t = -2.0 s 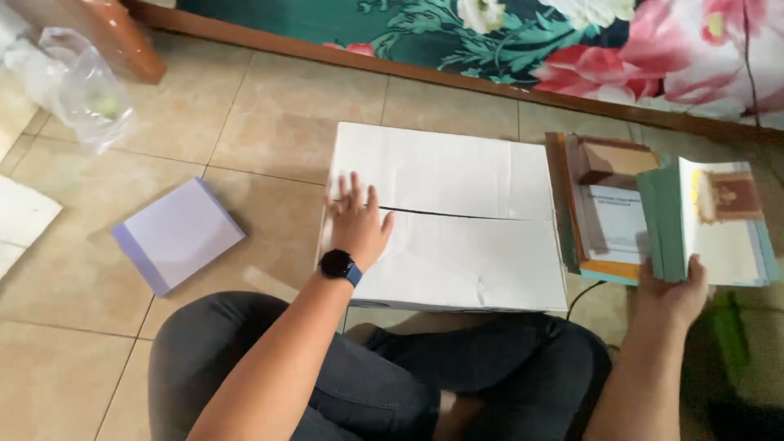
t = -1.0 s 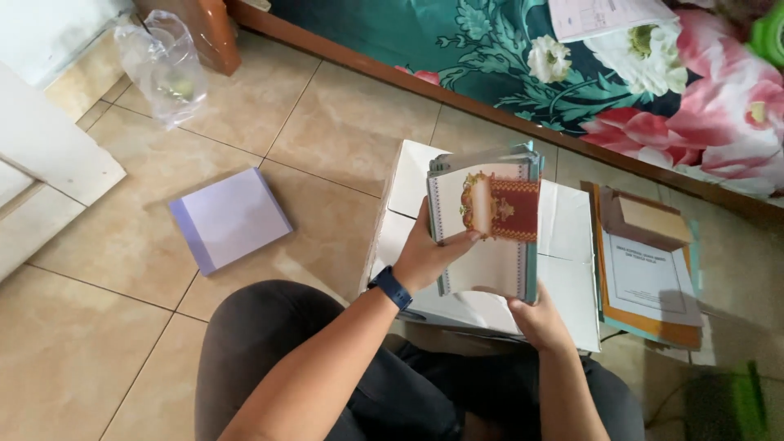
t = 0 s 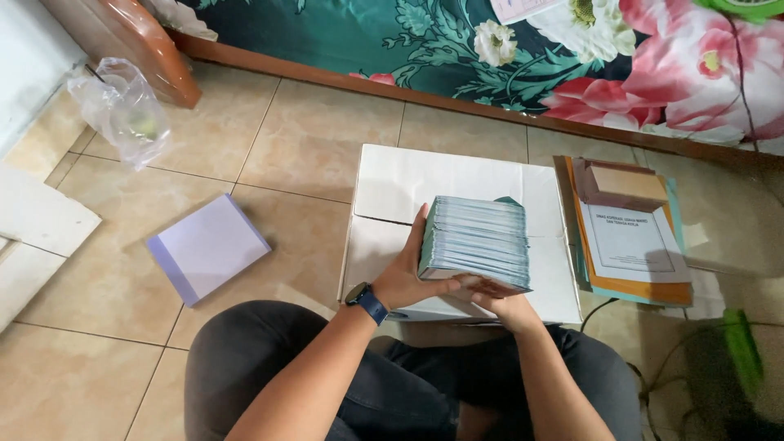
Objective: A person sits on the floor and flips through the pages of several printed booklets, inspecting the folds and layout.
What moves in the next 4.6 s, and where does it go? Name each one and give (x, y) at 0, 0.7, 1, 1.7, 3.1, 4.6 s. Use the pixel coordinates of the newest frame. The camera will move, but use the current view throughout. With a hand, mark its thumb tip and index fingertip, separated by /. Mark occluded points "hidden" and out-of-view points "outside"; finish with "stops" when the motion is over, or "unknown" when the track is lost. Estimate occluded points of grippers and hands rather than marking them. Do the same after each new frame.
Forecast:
stack of folded invitation cards: (477, 243) (477, 238) (451, 243) (408, 243) (399, 240) (395, 236)
left hand: (462, 287)/(426, 204) (459, 267)/(433, 230) (443, 256)/(408, 241) (417, 251)/(383, 255) (404, 250)/(366, 253) (384, 231)/(366, 217)
right hand: (470, 299)/(469, 287) (459, 275)/(476, 255) (464, 257)/(478, 253) (441, 263)/(443, 248) (438, 251)/(443, 245) (411, 289)/(425, 243)

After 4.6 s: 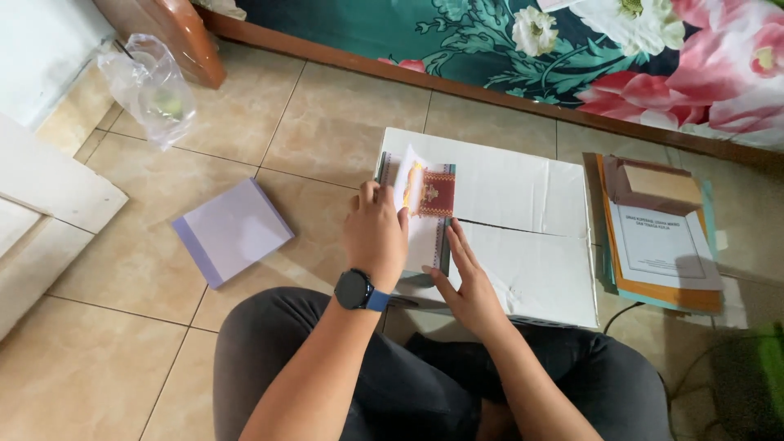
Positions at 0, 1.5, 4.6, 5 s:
teal folding invitation card: (419, 206) (532, 256) stops
left hand: (405, 212)/(387, 196) (512, 270)/(501, 230) (522, 302)/(483, 272) (520, 303)/(492, 261)
right hand: (431, 272)/(447, 226) (556, 297)/(551, 245) unknown

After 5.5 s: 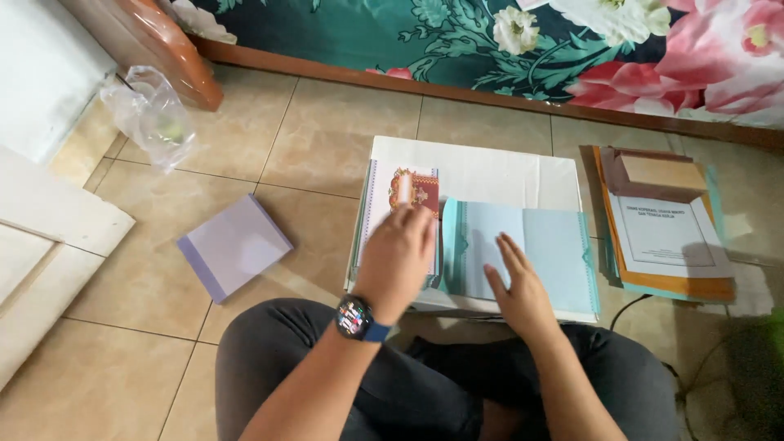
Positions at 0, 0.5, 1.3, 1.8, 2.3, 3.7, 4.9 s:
teal folding invitation card: hidden (403, 209) (577, 192) (574, 241) (536, 244) stops
left hand: (441, 233)/(434, 232) (437, 239)/(407, 220) (432, 215)/(434, 188) (476, 256)/(485, 214) (492, 292)/(482, 261) (481, 282)/(484, 251) (411, 226)/(418, 187)
right hand: (486, 268)/(498, 239) (453, 269)/(439, 248) (502, 253)/(528, 223) (606, 256)/(613, 247) (575, 249)/(595, 236) (529, 247)/(559, 229) (482, 260)/(493, 225)

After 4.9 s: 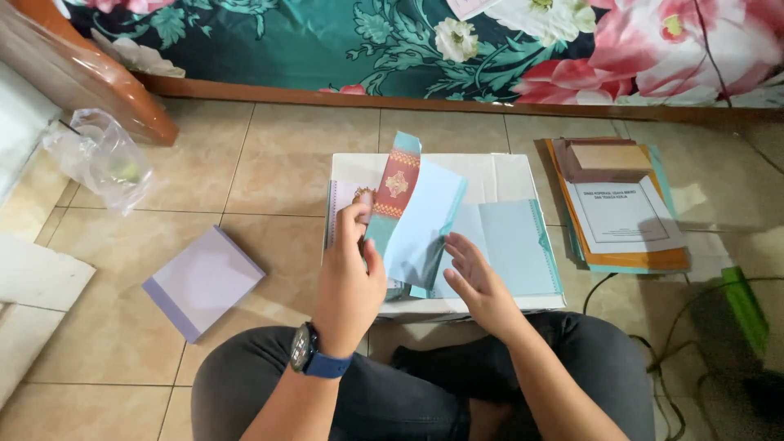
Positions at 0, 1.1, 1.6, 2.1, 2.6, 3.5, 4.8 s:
teal folding invitation card: (414, 218) (481, 245) (474, 249) (468, 251) (422, 228) stops
left hand: (368, 247)/(370, 209) (463, 300)/(470, 277) (458, 295)/(433, 270) (448, 290)/(440, 271) (446, 289)/(438, 252) (454, 306)/(435, 287) (473, 261)/(461, 252)
right hand: (445, 270)/(452, 234) (543, 257)/(545, 234) (540, 262)/(546, 241) (526, 270)/(540, 234) (462, 253)/(472, 224) (498, 268)/(530, 245) (520, 244)/(499, 248)

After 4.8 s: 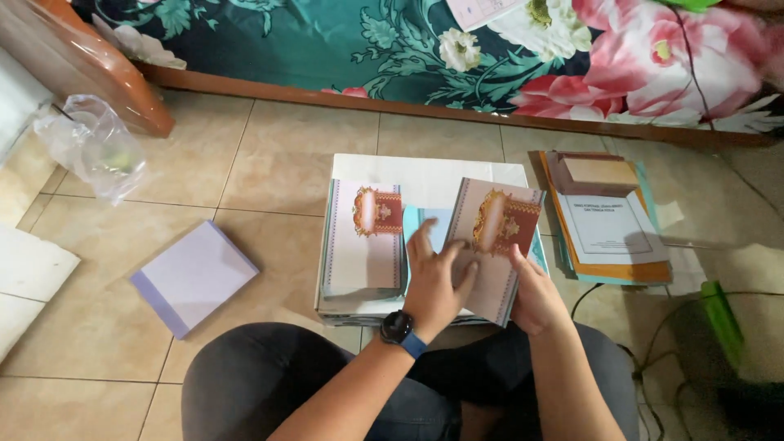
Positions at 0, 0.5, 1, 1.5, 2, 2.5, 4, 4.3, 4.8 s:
teal folding invitation card: (492, 249) (570, 238) (555, 238) (502, 237) (480, 247) (496, 242) (458, 267) stops
left hand: (475, 261)/(463, 252) (470, 261)/(471, 255) (465, 257)/(449, 236) (447, 278)/(457, 246) (463, 296)/(450, 260) (462, 293)/(453, 266) (454, 297)/(433, 259) (455, 302)/(438, 267) (351, 255)/(318, 242)
right hand: (518, 247)/(497, 250) (484, 278)/(497, 248) (574, 263)/(573, 248) (532, 252)/(536, 251) (515, 254)/(534, 242) (510, 267)/(526, 236) (457, 271)/(470, 244) (474, 289)/(473, 269) (395, 287)/(403, 251)

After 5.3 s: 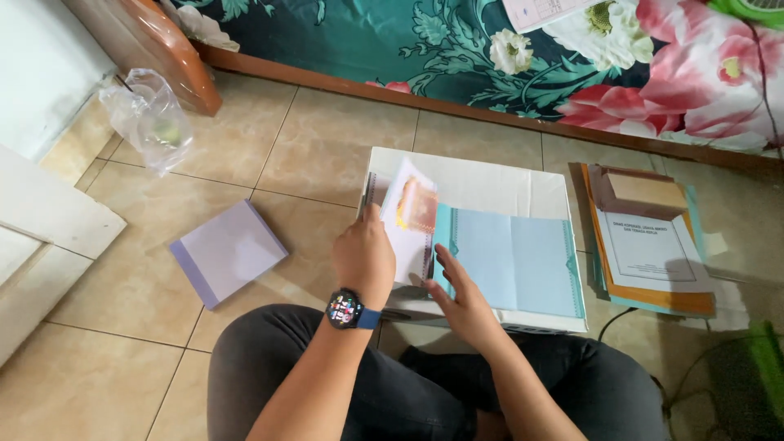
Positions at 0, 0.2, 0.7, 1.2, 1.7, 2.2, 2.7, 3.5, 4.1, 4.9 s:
teal folding invitation card: (409, 222) (455, 220) (494, 227) (522, 246) (524, 245) (505, 258) stops
left hand: (380, 229)/(376, 218) (403, 224)/(397, 200) (493, 269)/(489, 242) (479, 248)/(458, 234) (460, 244)/(459, 206) (489, 299)/(480, 260) (490, 301)/(473, 262) (472, 291)/(476, 263) (471, 289)/(463, 256) (472, 294)/(462, 258)
right hand: (432, 281)/(441, 243) (483, 267)/(479, 241) (488, 276)/(500, 239) (589, 263)/(577, 253) (591, 266)/(590, 267) (570, 272)/(574, 270) (568, 274)/(578, 269) (492, 273)/(499, 246) (462, 235)/(467, 205) (529, 245)/(552, 225)

